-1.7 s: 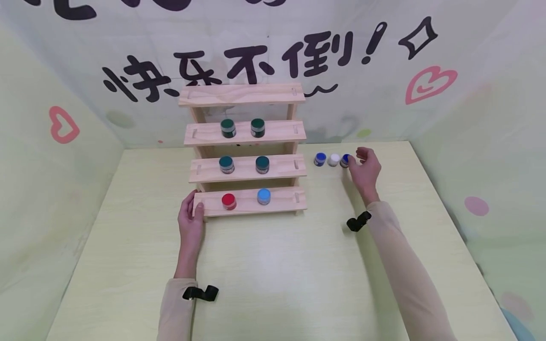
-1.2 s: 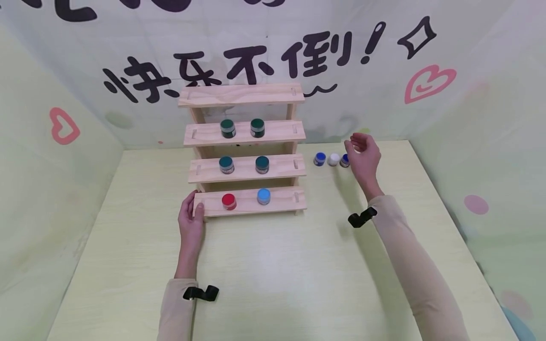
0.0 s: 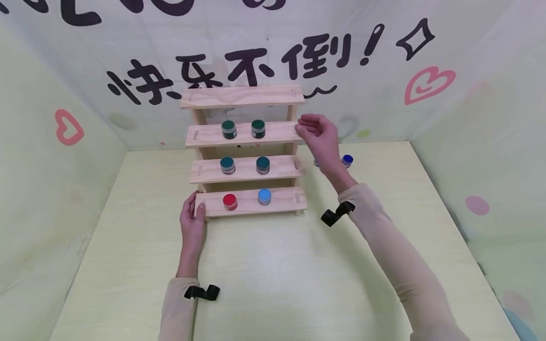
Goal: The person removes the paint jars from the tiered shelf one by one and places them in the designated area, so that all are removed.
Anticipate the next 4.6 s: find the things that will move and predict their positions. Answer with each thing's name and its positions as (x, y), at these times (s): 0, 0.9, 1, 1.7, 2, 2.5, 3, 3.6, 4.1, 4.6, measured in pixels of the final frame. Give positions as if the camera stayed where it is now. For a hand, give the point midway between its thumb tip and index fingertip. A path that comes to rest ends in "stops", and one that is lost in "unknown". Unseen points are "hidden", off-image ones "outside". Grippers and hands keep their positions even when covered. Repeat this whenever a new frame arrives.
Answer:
dark green paint jar: (258, 129) (257, 129) (257, 129) (266, 128) (275, 127) (293, 124) (319, 125) (330, 140) (330, 156) (326, 167)
right hand: (300, 120) (261, 123) (259, 124) (265, 126) (276, 122) (293, 120) (319, 122) (332, 137) (331, 154) (328, 166)

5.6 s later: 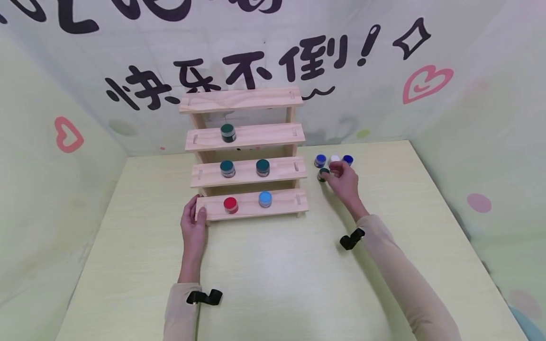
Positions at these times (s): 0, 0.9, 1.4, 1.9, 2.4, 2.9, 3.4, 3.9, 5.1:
dark green paint jar: (228, 133) (228, 133) (228, 133) (228, 133) (228, 133) (228, 133) (228, 132) (236, 131) (282, 130)
right hand: (329, 168) (316, 144) (299, 137) (270, 129) (248, 121) (231, 126) (227, 128) (234, 127) (282, 126)

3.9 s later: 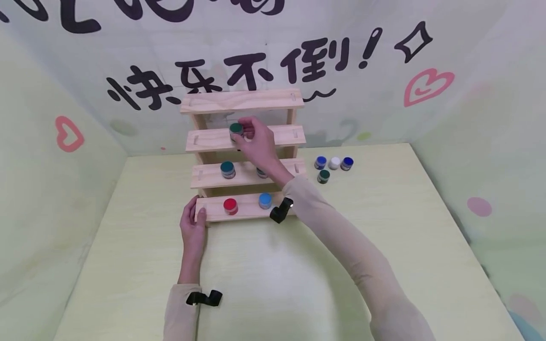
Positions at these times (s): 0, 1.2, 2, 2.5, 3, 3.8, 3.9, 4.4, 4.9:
dark green paint jar: (236, 132) (283, 132) (314, 134) (333, 137) (343, 149) (342, 168) (342, 169) (339, 174) (338, 175)
right hand: (235, 128) (283, 128) (316, 130) (336, 135) (347, 146) (345, 165) (345, 166) (342, 171) (341, 172)

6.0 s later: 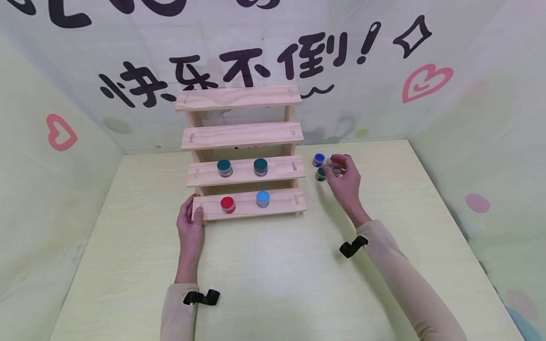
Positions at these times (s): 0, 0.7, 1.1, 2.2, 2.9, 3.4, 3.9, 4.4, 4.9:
teal paint jar: (260, 168) (260, 168) (260, 168) (260, 167) (261, 167) (273, 160) (290, 155) (306, 151) (320, 150)
right hand: (331, 161) (314, 160) (296, 158) (261, 163) (261, 164) (275, 157) (293, 152) (309, 149) (324, 148)

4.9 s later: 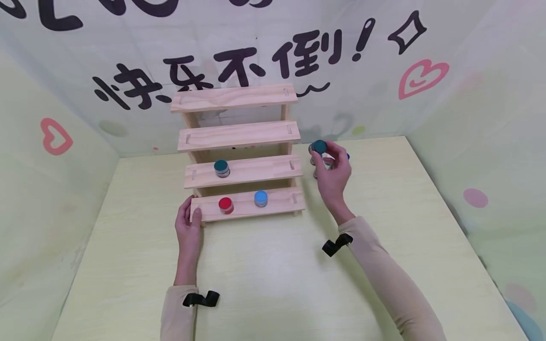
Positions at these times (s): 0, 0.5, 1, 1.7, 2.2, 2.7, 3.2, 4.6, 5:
teal paint jar: (317, 149) (330, 152) (345, 155) (352, 165) (350, 172) stops
right hand: (321, 146) (334, 150) (348, 153) (355, 163) (353, 169) (351, 171) (354, 168) (294, 142) (265, 139)

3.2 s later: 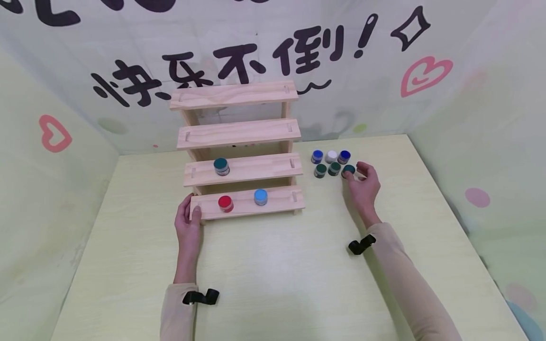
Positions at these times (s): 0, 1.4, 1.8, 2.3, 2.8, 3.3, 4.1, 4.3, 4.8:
teal paint jar: (222, 167) (222, 167) (222, 167) (222, 167) (222, 167) (222, 167) (238, 163) (245, 161) (263, 154)
right hand: (355, 167) (294, 140) (265, 137) (232, 150) (221, 158) (219, 164) (236, 160) (243, 158) (263, 150)

